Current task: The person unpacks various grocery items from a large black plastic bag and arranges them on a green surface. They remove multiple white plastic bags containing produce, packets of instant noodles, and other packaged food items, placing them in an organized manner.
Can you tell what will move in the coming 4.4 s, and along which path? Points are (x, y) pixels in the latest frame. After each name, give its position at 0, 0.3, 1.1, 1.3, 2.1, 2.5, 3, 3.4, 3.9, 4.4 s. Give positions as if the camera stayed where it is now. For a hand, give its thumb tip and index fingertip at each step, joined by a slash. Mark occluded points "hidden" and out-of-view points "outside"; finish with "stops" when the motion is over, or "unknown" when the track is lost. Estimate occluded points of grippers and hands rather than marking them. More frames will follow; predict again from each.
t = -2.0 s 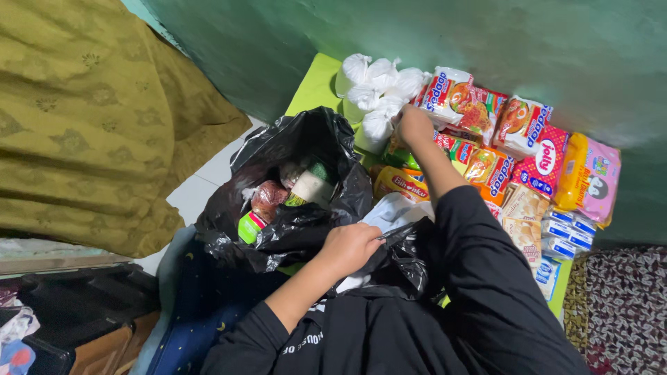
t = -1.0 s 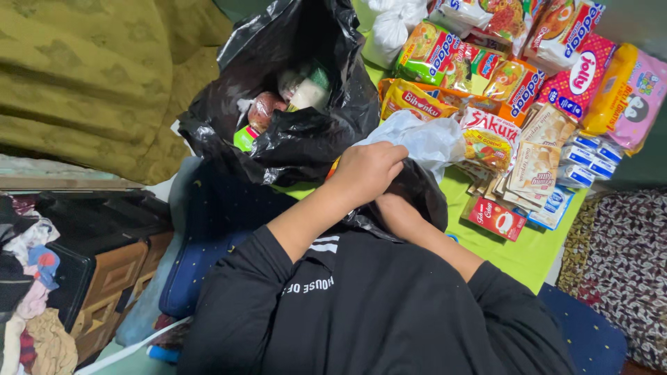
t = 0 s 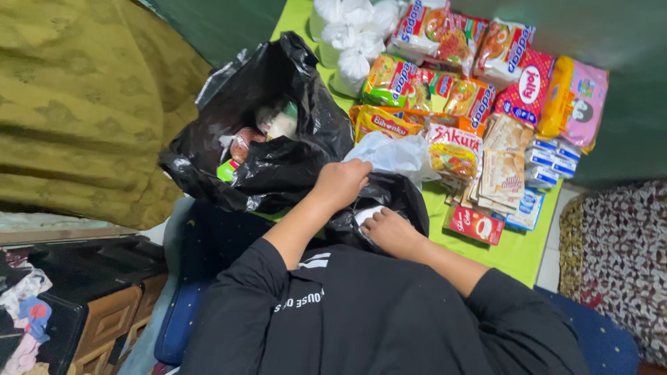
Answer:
smaller black plastic bag: (384, 208) (376, 210) (366, 196) (356, 191) (350, 190) (342, 193) (372, 193) (368, 200) (383, 209) (432, 208)
small knotted white bag: (368, 218) (370, 224) (315, 46) (322, 58) (311, 59) (321, 64) (318, 52) stops
left hand: (367, 180)/(366, 173) (365, 179)/(365, 172) (352, 175)/(354, 166) (347, 173)/(350, 164) (343, 171)/(346, 162) (341, 173)/(344, 167) (345, 165)/(348, 158) (353, 165)/(356, 157) (321, 238)/(326, 211) (420, 254)/(424, 239)
right hand: (376, 235)/(369, 228) (386, 232)/(380, 222) (320, 42)/(329, 38) (325, 50)/(329, 45) (317, 76)/(304, 57) (325, 96)/(312, 79) (350, 88)/(341, 68) (398, 225)/(414, 160) (431, 217)/(423, 198) (422, 238)/(422, 212)

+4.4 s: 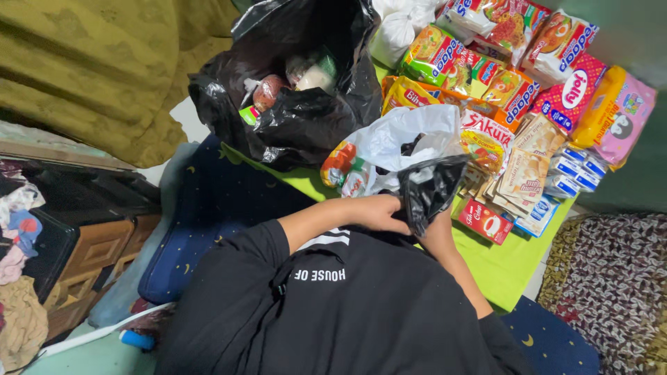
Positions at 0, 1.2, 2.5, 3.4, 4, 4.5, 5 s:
large black plastic grocery bag: (290, 89) (290, 89) (290, 89) (290, 89) (252, 73) (244, 89) (246, 84)
smaller black plastic bag: (425, 190) (387, 165) hidden hidden hidden hidden hidden
white plastic bag with colorful print: (384, 151) (405, 156) (368, 173) (198, 213) (206, 152) (212, 158) (217, 165)
left hand: (405, 231)/(412, 218) (354, 189)/(361, 128) (365, 205)/(363, 176) (174, 203)/(178, 194) (204, 144)/(197, 136) (220, 147)/(205, 136) (214, 155)/(203, 141)
right hand: (409, 218)/(415, 192) (378, 197)/(376, 189) (370, 199)/(364, 190) (277, 108)/(296, 25) (279, 108)/(266, 69) (248, 131)/(260, 109) (249, 133)/(266, 131)

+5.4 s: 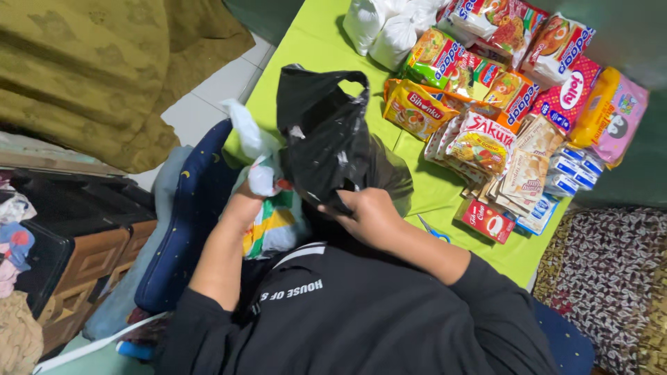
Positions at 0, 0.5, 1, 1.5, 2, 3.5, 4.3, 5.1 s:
large black plastic grocery bag: (339, 151) (378, 157) (372, 155) (372, 153) (375, 153) (365, 165) (363, 161) (370, 173)
white plastic bag with colorful print: (266, 198) (272, 119) (290, 131) (281, 125) (276, 120) (271, 108) (247, 106) (284, 100)
left hand: (277, 184)/(281, 170) (267, 117)/(269, 109) (292, 146)/(289, 141) (286, 186)/(262, 145) (284, 166)/(230, 126) (302, 164)/(301, 135) (227, 142)/(191, 141) (300, 144)/(299, 116)
right hand: (325, 210)/(331, 206) (371, 227)/(379, 224) (371, 235)/(378, 212) (410, 173)/(410, 163) (381, 190)/(387, 178) (382, 185)/(370, 168) (392, 166)/(392, 159) (402, 177)/(399, 155)

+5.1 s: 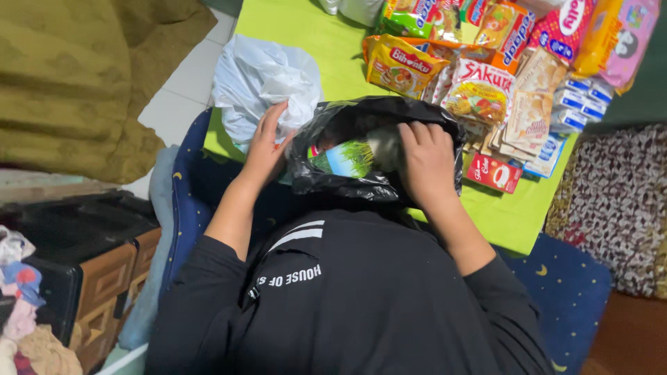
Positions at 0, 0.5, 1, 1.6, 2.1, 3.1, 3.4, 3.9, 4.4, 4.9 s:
large black plastic grocery bag: (373, 151) (361, 152) (359, 147) (380, 143) (372, 141) (311, 125) (312, 122) (311, 121) stops
white plastic bag with colorful print: (266, 92) (216, 69) stops
green Gula Pasir sugar packet: (349, 158) (341, 165) (348, 168) (458, 91) (613, 114) (426, 187) (420, 186) (416, 181) stops
blue-handled scissors: (461, 204) (461, 204) (461, 204) (461, 204) (461, 204) hidden hidden hidden (452, 216) (483, 223)
left hand: (293, 135)/(285, 106) (290, 144)/(289, 110) (306, 151)/(300, 110) (305, 140)/(297, 127) (308, 141)/(300, 127) (219, 154)/(216, 123) (223, 153)/(221, 123) (216, 148)/(217, 119) (214, 145)/(217, 117) (214, 141)/(218, 114)
right hand: (408, 152)/(401, 128) (385, 162)/(381, 142) (386, 164)/(389, 164) (512, 101)/(524, 90) (647, 155)/(654, 167) (442, 205)/(436, 206) (436, 201)/(429, 200) (430, 217)/(433, 207) (436, 219)/(445, 205) (468, 194)/(481, 166)

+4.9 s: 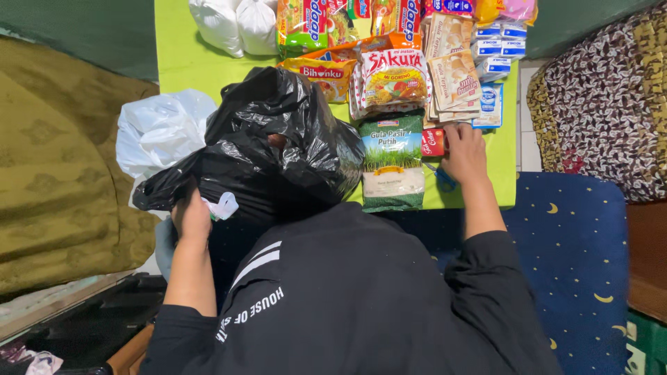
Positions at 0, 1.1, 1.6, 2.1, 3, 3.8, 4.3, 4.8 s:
large black plastic grocery bag: (271, 146) (268, 150) (270, 152) (271, 151) (276, 152) (276, 152) (276, 152) (277, 175)
white plastic bag with colorful print: (167, 133) (167, 133) (167, 133) (167, 133) (167, 133) (169, 148) (161, 148) (161, 152)
green Gula Pasir sugar packet: (392, 162) (391, 167) (395, 168) (399, 168) (393, 168) (362, 169) stops
red Teh Celup tea box: (444, 143) (466, 148) stops
left hand: (197, 198)/(191, 173) (195, 201)/(190, 178) (197, 202)/(191, 179) (196, 190)/(199, 192) (203, 193)/(203, 186) (213, 204)/(177, 179) (245, 201)/(183, 179) (200, 188)/(198, 178)
right hand: (447, 159)/(447, 128) (399, 160)/(407, 158) (409, 159)/(406, 155) (417, 158)/(414, 154) (380, 174)/(400, 144) (448, 182)/(454, 170) (304, 140)/(289, 111) (367, 158)/(357, 143)

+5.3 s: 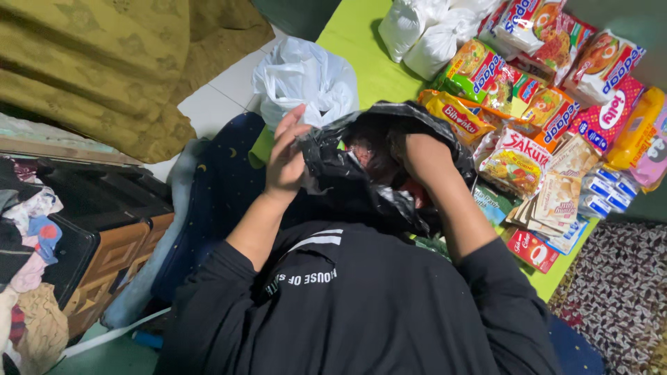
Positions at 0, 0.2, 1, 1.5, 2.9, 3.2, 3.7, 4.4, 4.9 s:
large black plastic grocery bag: (380, 167) (384, 168) (387, 171) (398, 170) (387, 156) (384, 157) (386, 160) (388, 164) (393, 165)
clear bag of orange-pink crackers: hidden hidden (415, 160) (465, 29) (410, 74) stops
clear bag of reddish-brown food: (367, 154) (367, 154) (367, 154) (367, 154) (367, 154) (367, 154) (367, 154) (367, 154) (354, 171)
left hand: (311, 145)/(312, 129) (313, 146)/(315, 131) (322, 152)/(326, 137) (331, 149)/(336, 144) (320, 147)/(326, 140) (317, 145)/(324, 139) (321, 142)/(329, 139) stops
right hand: (399, 145)/(399, 138) (395, 148)/(407, 141) (428, 171)/(423, 148) (522, 35)/(516, 19) (373, 198)/(348, 186) (395, 177)/(394, 168) (387, 170)/(392, 154) (362, 124)/(365, 124) (369, 161)/(374, 143)

